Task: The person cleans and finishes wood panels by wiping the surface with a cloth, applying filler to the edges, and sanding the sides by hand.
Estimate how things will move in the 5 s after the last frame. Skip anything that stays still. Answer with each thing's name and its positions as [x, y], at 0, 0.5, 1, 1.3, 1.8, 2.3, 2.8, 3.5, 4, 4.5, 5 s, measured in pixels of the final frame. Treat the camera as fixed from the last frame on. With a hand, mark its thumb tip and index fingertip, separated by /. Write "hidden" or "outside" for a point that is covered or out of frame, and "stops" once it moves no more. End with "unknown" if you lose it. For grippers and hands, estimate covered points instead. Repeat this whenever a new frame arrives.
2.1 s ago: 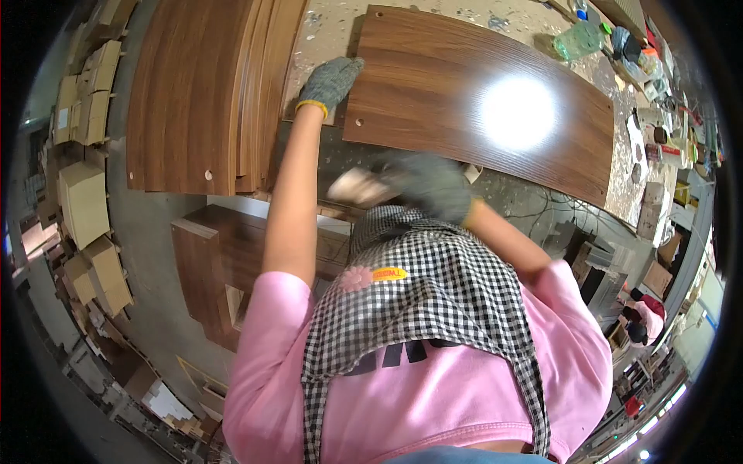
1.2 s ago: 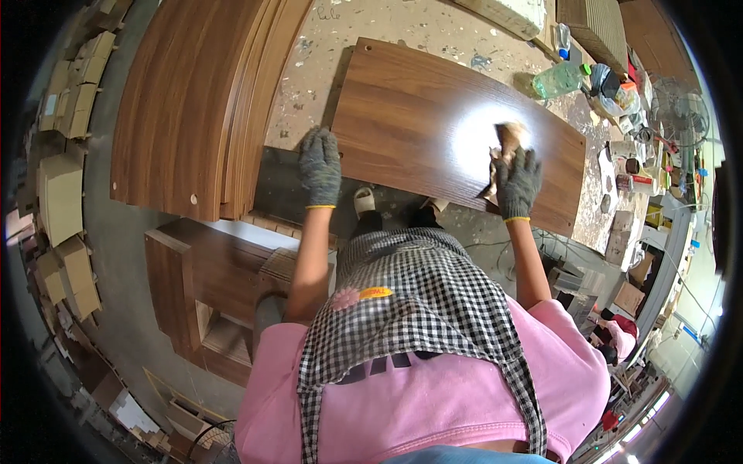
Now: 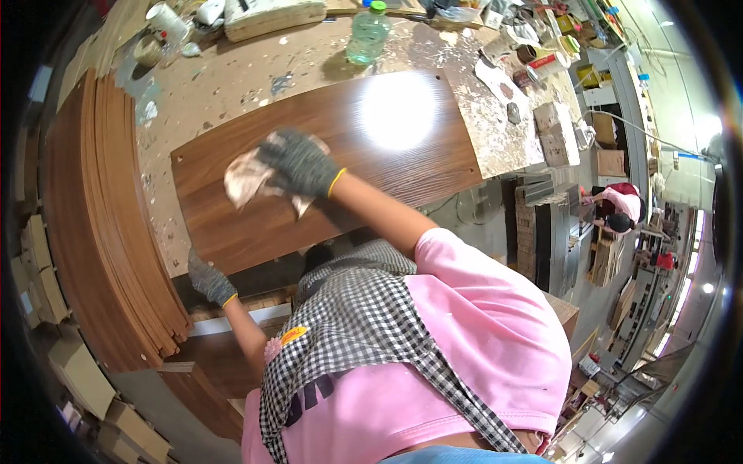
brown wood-grain panel: [331, 168] [327, 164] [304, 163] [295, 167] [282, 179] [286, 161] [323, 156] [328, 164] [302, 160] [291, 169] [289, 168]
stained beige cloth: [258, 176] [472, 101] [472, 101] [472, 101] [472, 101] [472, 101] [472, 101] [472, 101] [313, 143] [174, 138] [217, 314]
small filler-stained applicator pad: [513, 113] [511, 93] [352, 133] [184, 212] [155, 159] [233, 129] [346, 105] [505, 93] [513, 99] stops
left hand: [202, 263]/[190, 248] [192, 262]/[184, 254] [236, 246]/[223, 253] [244, 231]/[241, 236] [258, 238]/[252, 222] [272, 225]/[260, 219] [254, 244]/[243, 236] [222, 256]/[226, 243] [253, 238]/[236, 231] [274, 225]/[269, 220] [255, 261]/[250, 254]
right hand: [277, 170]/[273, 146] [502, 99]/[508, 98] [431, 71]/[429, 59] [199, 192]/[188, 197] [167, 146]/[161, 143] [221, 266]/[208, 262] [350, 116]/[352, 96] [483, 94]/[490, 85] [331, 148]/[319, 129] [193, 146]/[192, 138] [206, 293]/[198, 285]

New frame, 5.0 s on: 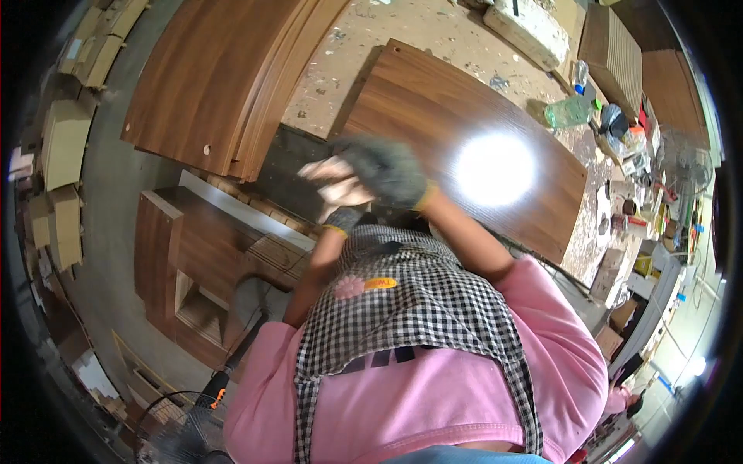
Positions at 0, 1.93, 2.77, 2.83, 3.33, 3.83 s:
brown wood-grain panel: [464, 142] [474, 166] [478, 162] [479, 160] [471, 151] [498, 167]
stained beige cloth: [334, 186] [573, 258] [488, 79] [448, 59] [568, 247] [556, 262]
left hand: [369, 178]/[364, 170] [355, 102]/[338, 89] [349, 110]/[337, 106] [346, 110]/[334, 102] [335, 99]/[324, 91] [347, 97]/[335, 91]
right hand: [352, 159]/[341, 147] [570, 247]/[571, 244] [468, 76]/[474, 78] [421, 77]/[428, 73] [553, 245]/[562, 237] [553, 258]/[553, 262]

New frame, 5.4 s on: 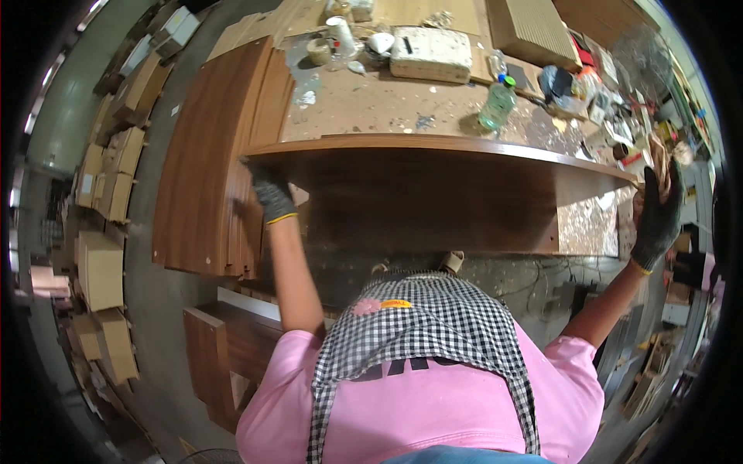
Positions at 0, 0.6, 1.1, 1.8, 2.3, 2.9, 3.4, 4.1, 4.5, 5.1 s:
brown wood-grain panel: [435, 168] [435, 154] [470, 181] [457, 160] [441, 198] [427, 188] [421, 183] [408, 189] [422, 190] [453, 199]
stained beige cloth: [659, 168] [280, 120] [429, 130] [563, 194] [555, 225] [593, 161] [316, 166] [421, 168] [290, 244] [560, 231]
left hand: [252, 161]/[253, 153] [253, 151]/[269, 138] [245, 154]/[248, 139] [261, 167]/[275, 155] [294, 179]/[297, 184] [302, 206]/[296, 201] [305, 216]/[296, 205] [302, 203]/[303, 189] [274, 193]/[280, 181] [311, 192]/[300, 189]
right hand: [644, 175]/[657, 160] [250, 156]/[254, 143] [413, 141]/[430, 128] [577, 179]/[572, 174] [562, 208]/[569, 212] [598, 178]/[605, 169] [321, 178]/[328, 167] [408, 203]/[410, 187] [306, 252]/[304, 241] [560, 221]/[564, 217]

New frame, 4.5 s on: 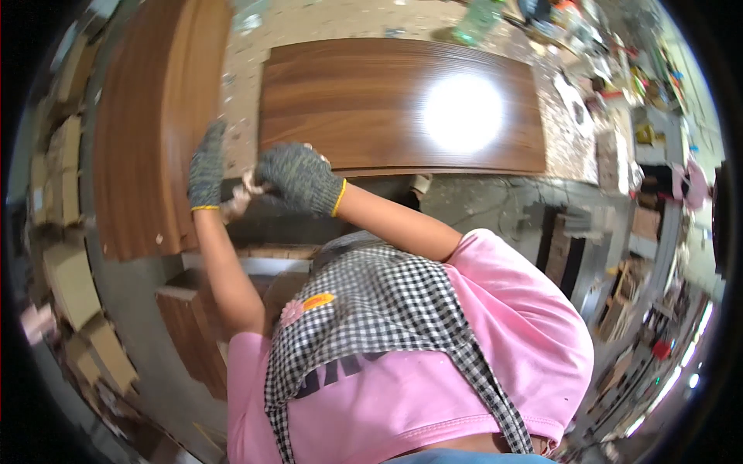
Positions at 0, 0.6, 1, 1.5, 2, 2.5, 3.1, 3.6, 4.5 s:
brown wood-grain panel: [401, 104] [435, 114] [441, 108] [401, 101] [387, 87] [403, 103] [424, 105] [423, 107] [431, 110]
stained beige cloth: [250, 191] [545, 151] [431, 70] [497, 49] [244, 75] [409, 23] outside [515, 31] [384, 62]
green plastic bottle: [478, 20] [478, 20] [478, 20] [478, 20] [478, 20] [478, 20] [478, 19] [536, 10] [482, 10]
left hand: [220, 135]/[225, 120] [264, 125]/[250, 125] [256, 128]/[245, 126] [263, 142]/[252, 139] [272, 133]/[261, 131] [272, 137]/[257, 134] [267, 141]/[253, 138] [263, 139]/[252, 138] [260, 147]/[249, 141]
right hand: [270, 197]/[265, 184] [546, 140]/[548, 137] [446, 88]/[445, 71] [485, 65]/[496, 53] [244, 99]/[240, 83] [412, 43]/[417, 39] outside [541, 30]/[537, 28] [396, 102]/[393, 76]

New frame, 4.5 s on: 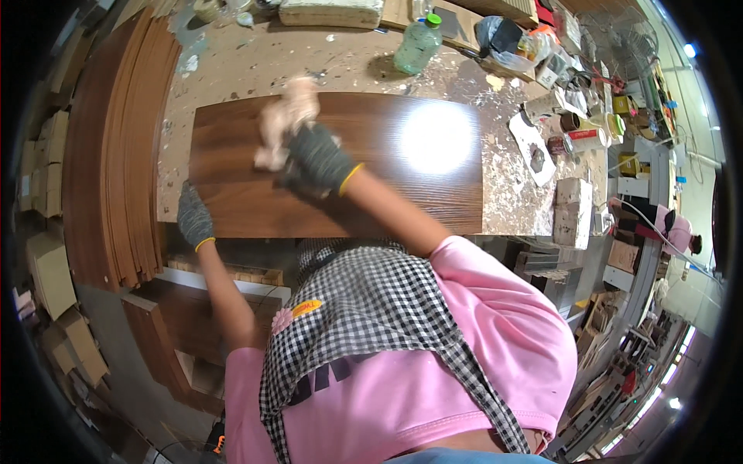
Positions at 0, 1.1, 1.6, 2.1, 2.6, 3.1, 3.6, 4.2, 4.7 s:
brown wood-grain panel: [342, 166] [323, 158] [316, 160] [324, 159] [303, 156] [316, 155] [352, 167] stops
stained beige cloth: [287, 122] [199, 96] [446, 112] [239, 185] [267, 95] [207, 186] [513, 181] [514, 188] [508, 167]
left hand: [193, 193]/[186, 185] [198, 193]/[193, 186] [196, 189]/[191, 183] [186, 196]/[190, 189] [191, 199]/[196, 191] [179, 209]/[169, 199] [181, 195]/[182, 191] [183, 190]/[177, 189] [186, 189]/[180, 187]
right hand: [295, 165]/[295, 136] [198, 132]/[204, 100] [446, 132]/[457, 111] [288, 214]/[276, 187] [324, 105]/[330, 79] [247, 226]/[227, 201] [492, 181]/[499, 169] [504, 143]/[501, 139] [534, 145]/[539, 151]

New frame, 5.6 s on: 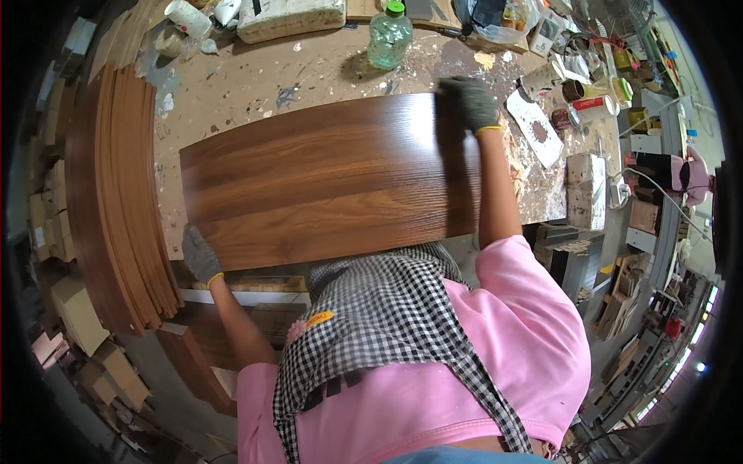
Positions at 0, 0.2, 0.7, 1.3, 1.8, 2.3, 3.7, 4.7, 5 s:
small filler-stained applicator pad: [443, 88] [416, 79] [495, 90] [469, 95] [478, 100] [429, 171] [451, 183] [530, 108] [533, 111]
thin metal scraper blade: hidden hidden hidden hidden hidden hidden hidden [559, 102] [546, 117]
left hand: [193, 230]/[187, 228] [192, 230]/[187, 229] [188, 229]/[185, 226] [184, 230]/[181, 227] [183, 229]/[172, 229] [386, 208]/[378, 178] [458, 195]/[437, 181] [527, 120]/[514, 98] [531, 122]/[519, 101]
right hand: [437, 91]/[436, 90] [418, 86]/[412, 82] [483, 94]/[486, 85] [471, 102]/[476, 86] [488, 102]/[473, 97] [438, 184]/[432, 151] [529, 62]/[535, 54] [569, 112]/[565, 112] [558, 132]/[554, 129]

